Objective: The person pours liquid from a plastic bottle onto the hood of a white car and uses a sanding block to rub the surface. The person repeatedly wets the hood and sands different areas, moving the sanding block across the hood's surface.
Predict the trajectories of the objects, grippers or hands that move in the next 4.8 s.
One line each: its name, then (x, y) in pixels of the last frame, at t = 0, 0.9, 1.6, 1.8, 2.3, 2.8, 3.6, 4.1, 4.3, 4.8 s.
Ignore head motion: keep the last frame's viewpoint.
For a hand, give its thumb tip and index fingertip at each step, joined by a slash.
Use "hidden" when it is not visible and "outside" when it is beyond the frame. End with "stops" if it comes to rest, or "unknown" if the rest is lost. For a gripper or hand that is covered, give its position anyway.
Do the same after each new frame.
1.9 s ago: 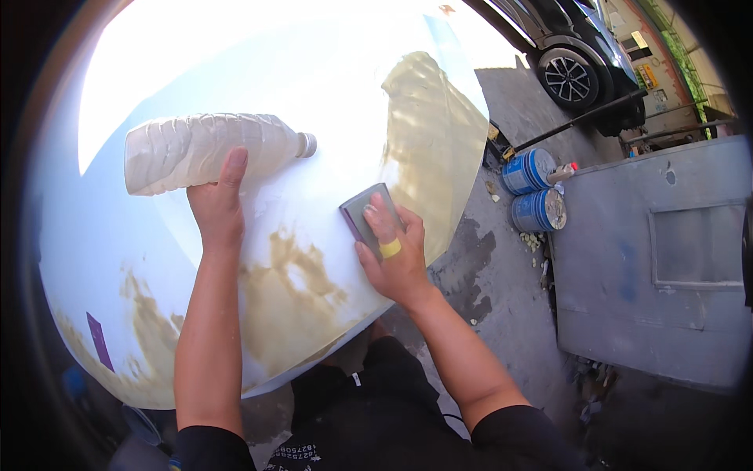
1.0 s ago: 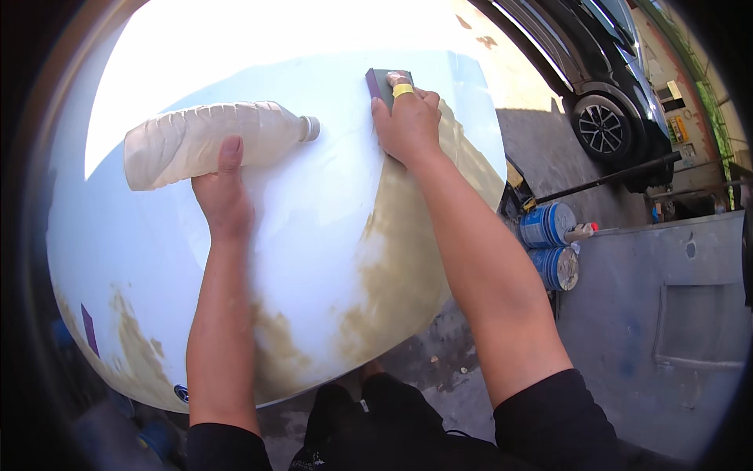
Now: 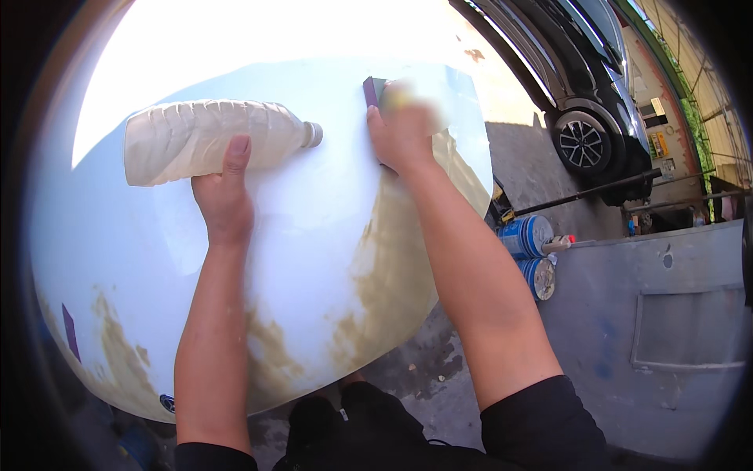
clear plastic water bottle: (219, 139) (213, 145) (222, 140) (227, 143) (238, 144) (243, 142) (249, 141) (245, 140) (251, 142) (251, 139)
gray and purple sanding block: (381, 100) (385, 138) (387, 143) (354, 303) (353, 322) (362, 292) (383, 280) (371, 305) (421, 253) (419, 276)
left hand: (235, 138)/(227, 120) (232, 141)/(224, 125) (231, 138)/(230, 120) (233, 141)/(231, 122) (246, 142)/(239, 117) (252, 133)/(247, 109) (253, 130)/(251, 111) stops
right hand: (369, 127)/(386, 102) (371, 159)/(389, 127) (370, 170)/(388, 137) (346, 317)/(346, 289) (342, 335)/(351, 308) (347, 314)/(361, 286) (364, 300)/(382, 275) (356, 322)/(374, 298) (394, 273)/(421, 247) (392, 298)/(414, 277)

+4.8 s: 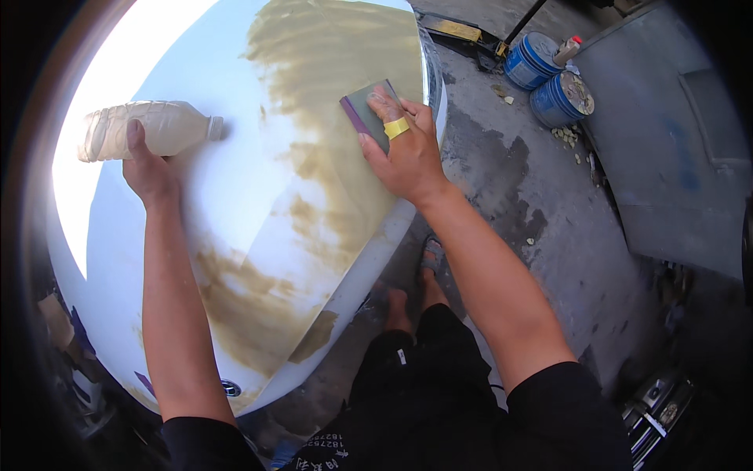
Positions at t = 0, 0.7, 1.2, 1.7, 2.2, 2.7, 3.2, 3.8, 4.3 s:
gray and purple sanding block: (374, 113) (349, 230) (358, 162) (365, 128) (356, 82) (319, 60) (310, 86) (281, 42) (274, 62)
right hand: (363, 154)/(366, 116) (352, 251)/(345, 222) (352, 190)/(350, 152) (361, 161)/(358, 124) (354, 123)/(349, 88) (319, 92)/(313, 57) (314, 112)/(300, 76) (283, 73)/(278, 42) (279, 88)/(270, 53)

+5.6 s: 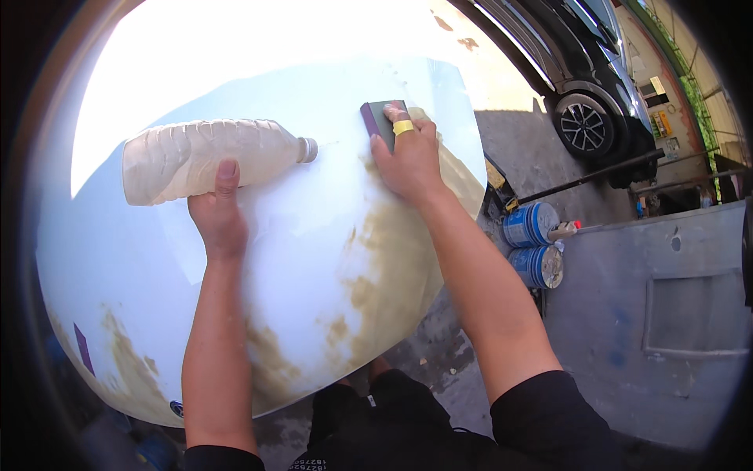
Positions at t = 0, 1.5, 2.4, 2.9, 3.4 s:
clear plastic water bottle: (214, 157) (213, 165) (213, 166) (209, 169) (202, 172)
gray and purple sanding block: (385, 125) (403, 130) (429, 101) (425, 115) (420, 136)
left hand: (227, 157)/(222, 139) (211, 171)/(202, 149) (206, 175)/(200, 149) (199, 179)/(197, 151) (192, 179)/(192, 151)
right hand: (377, 149)/(388, 118) (391, 149)/(406, 119) (417, 120)/(433, 100) (413, 135)/(428, 109) (413, 140)/(427, 112)

